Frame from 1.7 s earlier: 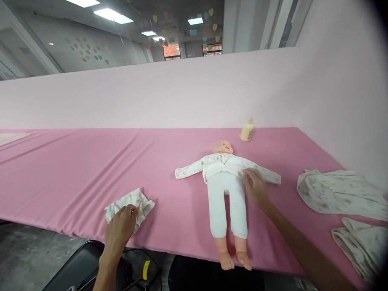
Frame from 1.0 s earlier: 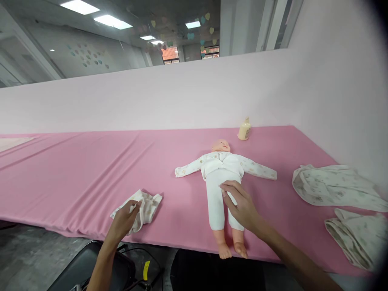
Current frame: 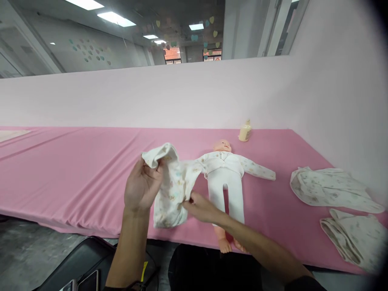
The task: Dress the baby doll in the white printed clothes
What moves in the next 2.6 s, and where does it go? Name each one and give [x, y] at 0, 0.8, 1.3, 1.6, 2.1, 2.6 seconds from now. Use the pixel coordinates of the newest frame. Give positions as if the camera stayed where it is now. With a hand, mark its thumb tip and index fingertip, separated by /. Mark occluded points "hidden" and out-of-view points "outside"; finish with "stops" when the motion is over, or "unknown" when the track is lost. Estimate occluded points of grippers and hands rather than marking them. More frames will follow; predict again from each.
white printed baby pants: [172, 186] [203, 177] [212, 167] [221, 161] [233, 170] [224, 184]
left hand: [142, 156]/[147, 152] [201, 185]/[201, 170] [194, 160]/[198, 158] [201, 128]/[200, 136] [226, 137]/[223, 144] [232, 151]/[232, 154]
right hand: [181, 203]/[182, 205] [211, 181]/[220, 151] [238, 163]/[228, 153] [267, 120]/[256, 119] [264, 139]/[259, 134] [233, 153]/[236, 153]

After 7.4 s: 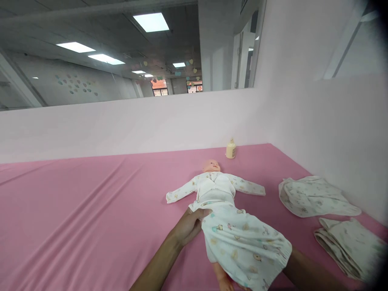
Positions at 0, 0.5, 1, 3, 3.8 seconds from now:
white printed baby pants: [241, 241] [233, 227] [207, 227] outside [183, 272]
left hand: [212, 212]/[215, 212] [226, 233]/[231, 221] [194, 215]/[199, 213] [178, 261]/[188, 255] [182, 242]/[186, 233]

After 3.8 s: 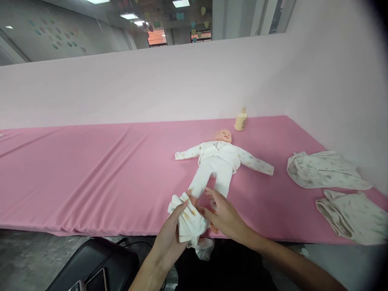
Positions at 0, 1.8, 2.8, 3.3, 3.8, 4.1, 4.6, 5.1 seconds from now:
white printed baby pants: [191, 224] [188, 214] [192, 214] [192, 214] [192, 212] [192, 213] [194, 217] [193, 219]
left hand: [190, 202]/[193, 195] [198, 211]/[200, 200] [185, 213]/[190, 208] [187, 187]/[189, 176] unknown
right hand: [200, 207]/[201, 193] [194, 226]/[187, 218] [202, 201]/[201, 188] [204, 191]/[203, 176] [204, 187]/[202, 184] [204, 190]/[200, 181] [227, 226]/[225, 224] [198, 241]/[200, 234]

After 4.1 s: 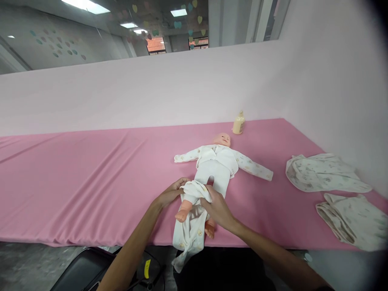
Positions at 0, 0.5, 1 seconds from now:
left hand: [190, 190]/[192, 183] [197, 202]/[201, 189] [198, 195]/[199, 196]
right hand: [203, 197]/[199, 187] [227, 234]/[224, 232] [198, 250]/[199, 242]

